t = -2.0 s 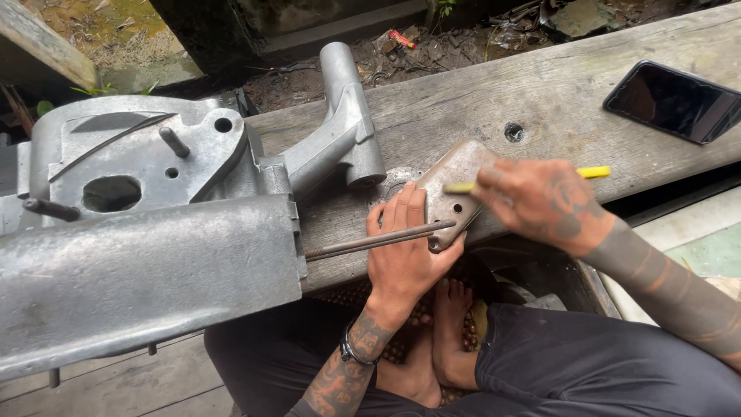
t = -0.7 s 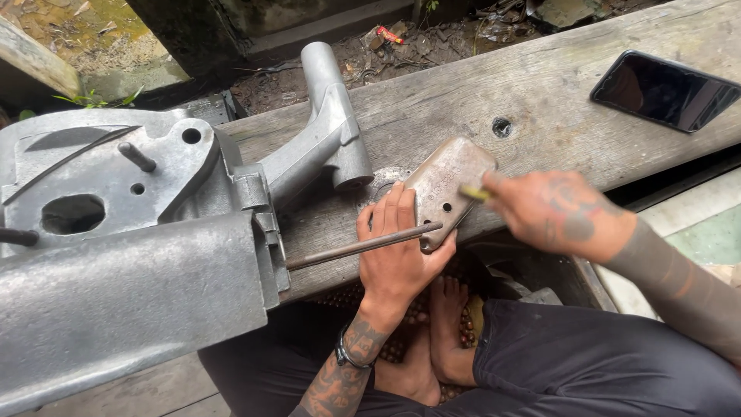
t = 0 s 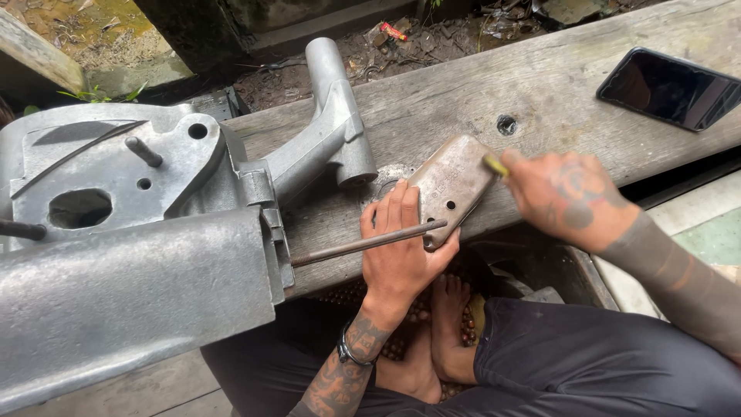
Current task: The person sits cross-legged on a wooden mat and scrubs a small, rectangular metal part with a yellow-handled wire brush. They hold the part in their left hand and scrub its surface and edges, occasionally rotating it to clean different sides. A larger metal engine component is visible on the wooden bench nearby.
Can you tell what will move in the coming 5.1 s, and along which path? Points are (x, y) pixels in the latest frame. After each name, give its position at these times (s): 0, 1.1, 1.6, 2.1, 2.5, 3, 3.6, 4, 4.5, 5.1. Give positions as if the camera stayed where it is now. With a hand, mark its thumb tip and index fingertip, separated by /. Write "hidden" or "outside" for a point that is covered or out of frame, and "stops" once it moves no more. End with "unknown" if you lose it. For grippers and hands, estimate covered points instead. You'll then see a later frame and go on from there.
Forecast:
yellow-handled wire brush: (556, 197) (549, 197) (529, 208) (553, 200) (538, 205) (553, 210) (564, 206) (561, 194) (556, 196) (549, 195)
right hand: (514, 175)/(521, 167) (498, 179)/(509, 182) (483, 202)/(484, 193) (500, 188)/(503, 183) (492, 195)/(496, 198) (505, 200)/(509, 192) (507, 200)/(506, 196) (504, 191)/(513, 182) (506, 188)/(513, 183) (499, 185)/(501, 175)

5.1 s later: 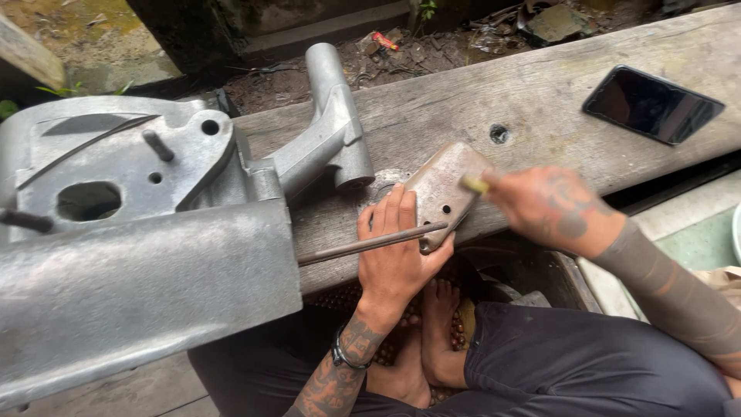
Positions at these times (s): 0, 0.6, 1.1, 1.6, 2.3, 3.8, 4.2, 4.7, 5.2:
small brownish rectangular metal cover: (447, 192) (447, 193) (447, 191) (446, 192) (451, 194) (472, 359) (498, 358) (457, 323) (384, 258)
yellow-handled wire brush: (540, 203) (545, 196) (512, 202) (521, 171) (519, 182) (533, 255) (534, 253) (522, 255) (455, 292)
left hand: (450, 234)/(411, 189) (454, 234)/(413, 193) (455, 233)/(411, 193) (456, 233)/(413, 193) (466, 241)/(416, 192) (386, 415)/(477, 318) (432, 382)/(518, 351) (405, 347)/(454, 297) (345, 300)/(378, 260)
right hand: (492, 192)/(494, 182) (502, 182)/(498, 174) (471, 212)/(468, 197) (473, 180)/(473, 174) (473, 196)/(486, 194) (493, 292)/(488, 256) (513, 294)/(506, 259) (500, 289)/(470, 233) (437, 326)/(421, 312)

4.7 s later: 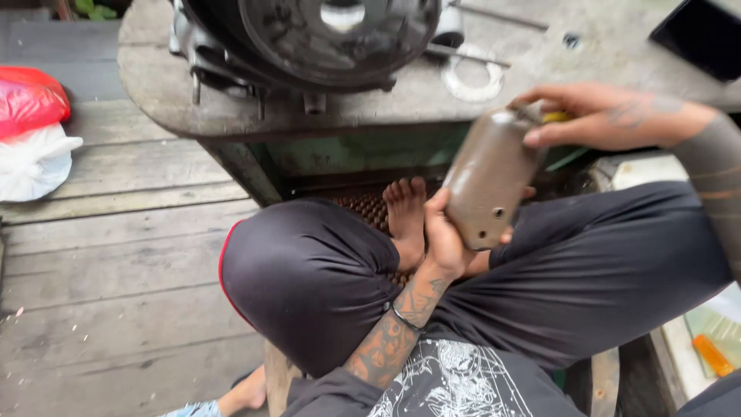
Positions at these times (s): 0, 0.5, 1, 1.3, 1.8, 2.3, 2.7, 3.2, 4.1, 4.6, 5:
small brownish rectangular metal cover: (492, 177) (430, 146) (430, 159) (434, 160) (434, 162) (436, 163) (439, 161) stops
yellow-handled wire brush: (558, 117) (495, 154) (491, 122) (488, 126) (493, 125) (498, 138) (510, 116) (502, 125) (518, 127) (504, 125) (508, 107)
left hand: (447, 187)/(492, 160) (392, 170)/(422, 152) (388, 184)/(428, 149) (395, 181)/(438, 150) (399, 178)/(440, 148) (392, 172)/(444, 163) (392, 168)/(442, 162) (394, 166)/(443, 160) (407, 179)/(445, 154) (405, 176)/(439, 152) (403, 175)/(443, 163)
right hand: (536, 141)/(517, 107) (474, 181)/(462, 170) (475, 143)/(464, 143) (472, 154)/(461, 147) (482, 158)/(462, 149) (473, 162)/(476, 159) (479, 132)/(485, 133) (474, 147)/(479, 142) (488, 141)/(485, 133) (480, 143)/(471, 142) (471, 120)/(488, 125)

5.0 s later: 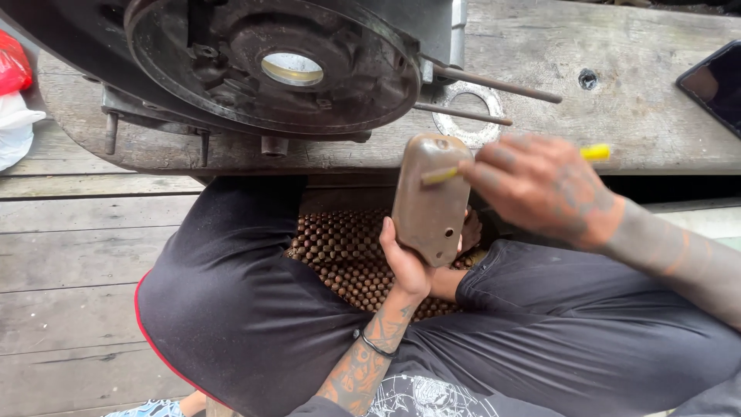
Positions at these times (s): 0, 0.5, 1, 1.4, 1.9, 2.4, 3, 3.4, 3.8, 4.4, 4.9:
yellow-handled wire brush: (515, 166) (525, 172) (502, 197) (528, 139) (513, 155) (537, 152) (618, 110) (619, 108) (615, 104) (562, 128) (568, 131)
left hand: (387, 209)/(436, 201) (396, 218)/(447, 202) (381, 209)/(431, 205) (382, 217)/(420, 196) (382, 220)/(415, 196) (382, 220)/(417, 197) (383, 218)/(424, 194) stops
right hand: (467, 173)/(487, 181) (478, 184)/(494, 189) (460, 205)/(481, 209) (490, 154)/(489, 144) (482, 171)/(470, 162) (509, 171)/(496, 162) (570, 130)/(564, 115) (565, 125)/(561, 116) (574, 117)/(568, 108) (515, 140)/(511, 130) (518, 144)/(517, 130)

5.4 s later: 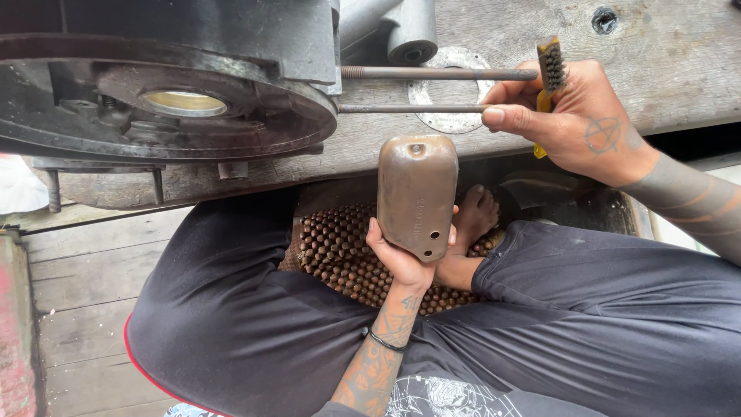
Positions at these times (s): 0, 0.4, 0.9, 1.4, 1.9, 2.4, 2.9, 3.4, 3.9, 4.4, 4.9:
yellow-handled wire brush: (545, 100) (544, 102) (549, 103) (557, 104) (550, 129) (545, 118) (538, 113) (641, 102) (541, 143) (515, 154) (521, 164)
left hand: (373, 217)/(412, 182) (373, 217)/(412, 182) (374, 217)/(414, 183) (375, 217)/(414, 183) (375, 218)/(415, 184) (376, 218)/(416, 184) (374, 218)/(413, 184) (377, 217)/(417, 183) (377, 209)/(416, 200) (376, 207)/(431, 203) (381, 212)/(421, 182)
right hand: (493, 122)/(487, 108) (493, 119)/(485, 110) (495, 116)/(480, 111) (491, 120)/(485, 106) (485, 117)/(498, 102) (489, 111)/(480, 114) (495, 102)/(482, 120) (672, 124)/(649, 67) (476, 175)/(502, 175) (466, 176)/(481, 176) (473, 199)/(493, 181)

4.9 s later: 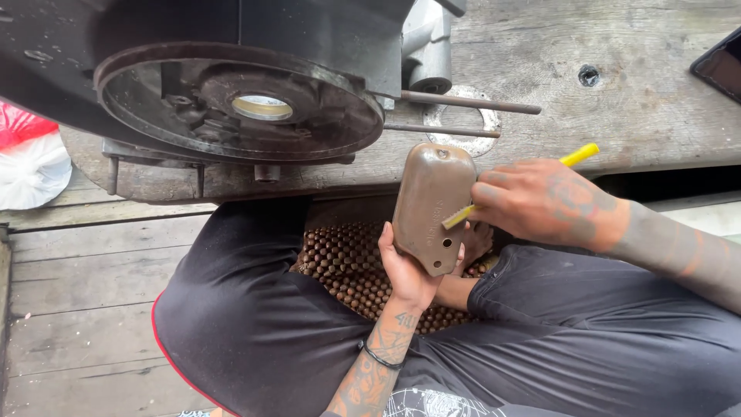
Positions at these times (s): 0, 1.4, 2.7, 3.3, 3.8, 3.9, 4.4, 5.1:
yellow-handled wire brush: (521, 186) (518, 147) (523, 136) (511, 147) (507, 148) (516, 141) (506, 154) (506, 152)
left hand: (388, 222)/(427, 198) (374, 213)/(423, 208) (391, 214)/(434, 189) (387, 219)/(422, 192) stops
right hand: (476, 215)/(495, 200) (480, 166)/(487, 156) (490, 157)/(492, 152) (481, 166)/(483, 159) (476, 164)/(480, 157) (479, 157)/(484, 152) (470, 175)/(478, 170) (467, 177)/(479, 168)

